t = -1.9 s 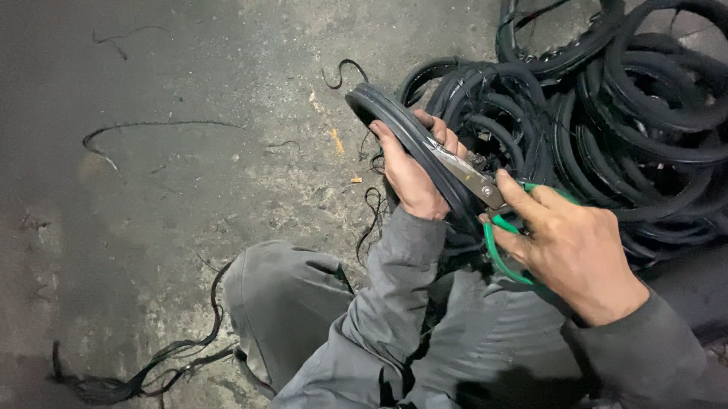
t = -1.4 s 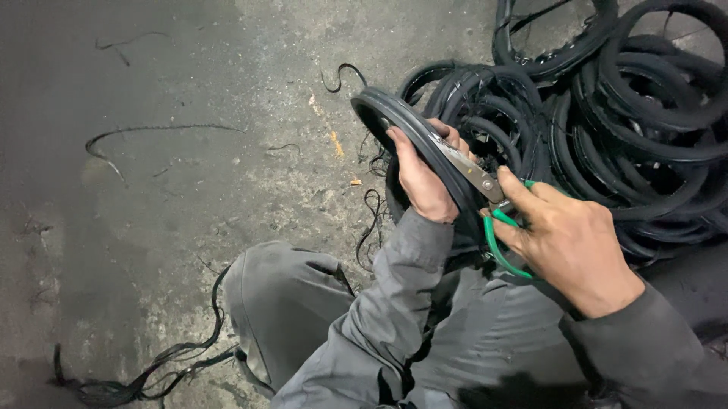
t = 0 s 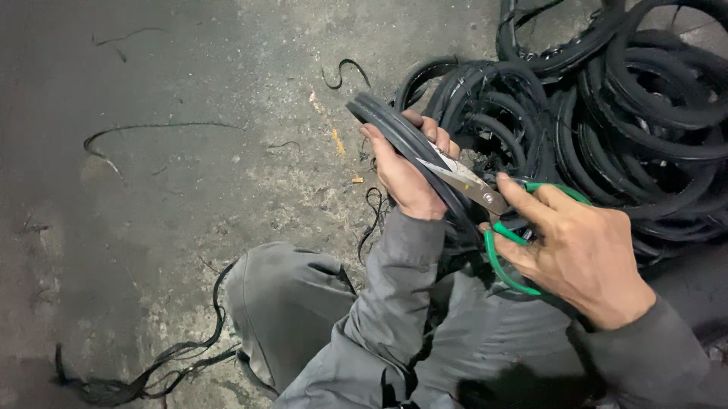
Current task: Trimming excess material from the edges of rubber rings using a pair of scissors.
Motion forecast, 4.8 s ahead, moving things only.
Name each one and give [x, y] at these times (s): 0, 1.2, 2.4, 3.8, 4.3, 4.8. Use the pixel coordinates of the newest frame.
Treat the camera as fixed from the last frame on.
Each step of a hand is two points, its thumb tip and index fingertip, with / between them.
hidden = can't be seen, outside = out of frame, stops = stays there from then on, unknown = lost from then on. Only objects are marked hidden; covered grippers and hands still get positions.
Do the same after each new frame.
green-handled scissors: [493, 201] [493, 195] [495, 200] [504, 191] [502, 184] [504, 193]
black rubber ring: [416, 166] [424, 164] [413, 161] [432, 160] [435, 156] [428, 159]
left hand: [358, 127]/[415, 121] [373, 127]/[430, 125] [352, 124]/[407, 113] [387, 127]/[440, 124] [397, 128]/[451, 127] [360, 110]/[420, 106]
right hand: [487, 234]/[501, 177] [494, 231]/[501, 176] [494, 231]/[504, 177] [500, 224]/[515, 173] [494, 221]/[512, 168] [499, 225]/[514, 170]

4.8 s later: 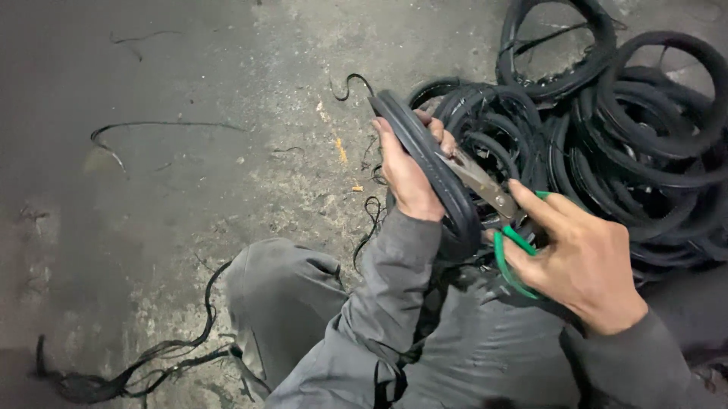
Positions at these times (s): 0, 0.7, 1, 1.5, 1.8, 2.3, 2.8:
green-handled scissors: [503, 204] [496, 195] [493, 200] [509, 194] [515, 196] [510, 192] [490, 181]
black rubber ring: [430, 170] [433, 159] [428, 168] [436, 165] [439, 139] [439, 143] [419, 138]
left hand: [368, 121]/[425, 121] [392, 131]/[444, 135] [372, 108]/[421, 104] [411, 132]/[454, 123] [409, 132]/[457, 120] [411, 134]/[454, 125] [399, 142]/[429, 130]
right hand: [497, 235]/[512, 183] [490, 230]/[502, 183] [495, 232]/[501, 182] [499, 224]/[518, 176] [511, 222]/[529, 173] [510, 225]/[521, 170] [492, 213]/[508, 167]

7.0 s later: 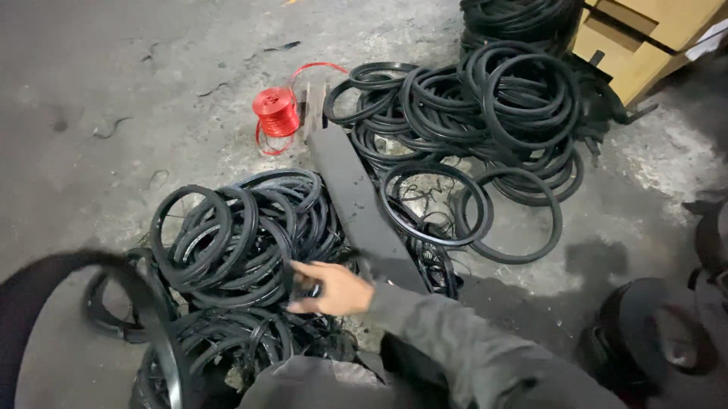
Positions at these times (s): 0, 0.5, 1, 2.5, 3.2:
black rubber ring: hidden [132, 334] [118, 331] [169, 360] [147, 408]
right hand: [298, 310]/[295, 262] [256, 274]/[227, 270] [275, 328]/[190, 371] [267, 286]/[266, 267] [184, 405]/[147, 385]

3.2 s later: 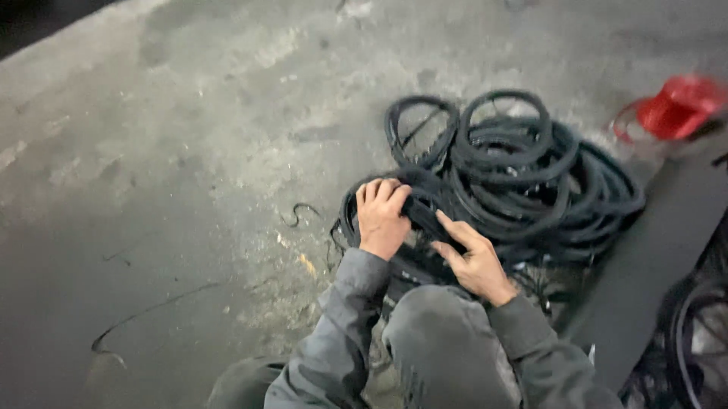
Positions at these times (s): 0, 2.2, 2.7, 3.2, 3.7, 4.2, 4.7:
green-handled scissors: [620, 389] [620, 389] [563, 353] [492, 309] [401, 253] [388, 253] [387, 247]
black rubber ring: [427, 225] [355, 225] [359, 224] [353, 220] [342, 221] [343, 219] [345, 216]
left hand: [399, 211]/[407, 189] [318, 212]/[353, 205] [318, 212]/[353, 204] [291, 227]/[320, 211] [280, 231]/[308, 211] [286, 232]/[316, 214] [297, 227]/[328, 210]

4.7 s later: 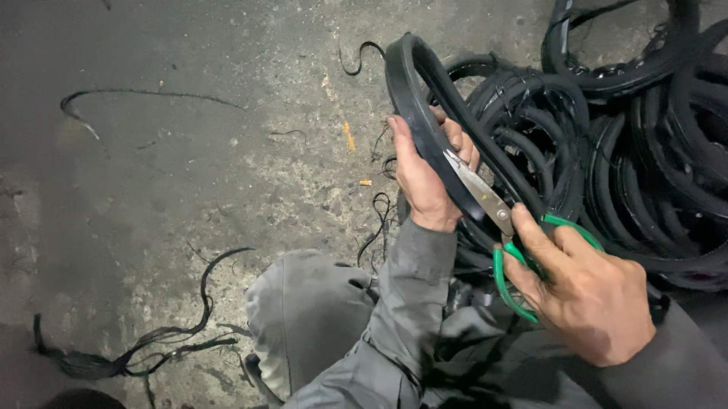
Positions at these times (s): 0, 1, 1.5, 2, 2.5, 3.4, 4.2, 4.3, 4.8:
green-handled scissors: [504, 218] [506, 203] [517, 196] [515, 228] [512, 233] [512, 230] [512, 225] [513, 222] [516, 214]
black rubber ring: [460, 139] [459, 137] [467, 141] [454, 152] [464, 153] [470, 153] stops
left hand: [386, 119]/[440, 118] [415, 130]/[464, 129] [431, 136]/[476, 135] [382, 108]/[449, 112] [380, 116]/[436, 120] [386, 116]/[440, 120] [400, 120]/[451, 124] [404, 120]/[456, 126] [421, 125]/[470, 134]
right hand: [505, 260]/[512, 211] [503, 245]/[517, 195] [515, 236]/[525, 190] [518, 267]/[531, 213] [512, 272]/[526, 220] [509, 275]/[522, 228] [508, 267]/[524, 217] [509, 263]/[525, 215] [512, 254]/[525, 216]

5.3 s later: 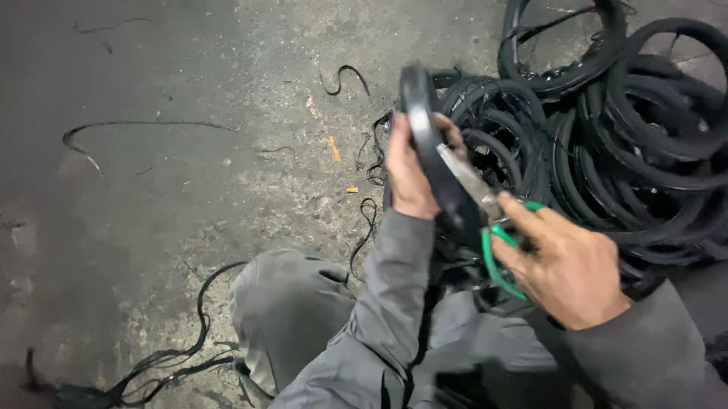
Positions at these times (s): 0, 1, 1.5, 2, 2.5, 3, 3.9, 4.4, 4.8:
green-handled scissors: [490, 204] [480, 220] [475, 217] [476, 212] [483, 206] [490, 199] [484, 212] [483, 210] [479, 209]
black rubber ring: [440, 157] [422, 151] [424, 149] [423, 146] [431, 143] [440, 142] [432, 154] stops
left hand: [395, 115]/[443, 121] [353, 120]/[395, 121] [359, 121]/[403, 124] [370, 122]/[414, 126] [387, 128]/[429, 127] [410, 138]/[449, 138] [368, 125]/[411, 124] [379, 128]/[422, 132] [376, 129]/[420, 129]
right hand: [495, 246]/[498, 220] [484, 254]/[491, 203] [476, 259]/[487, 205] [476, 251]/[487, 203] [482, 245]/[492, 202] [487, 240]/[495, 202] [485, 243]/[496, 196] [481, 249]/[495, 202] [477, 250]/[491, 201]

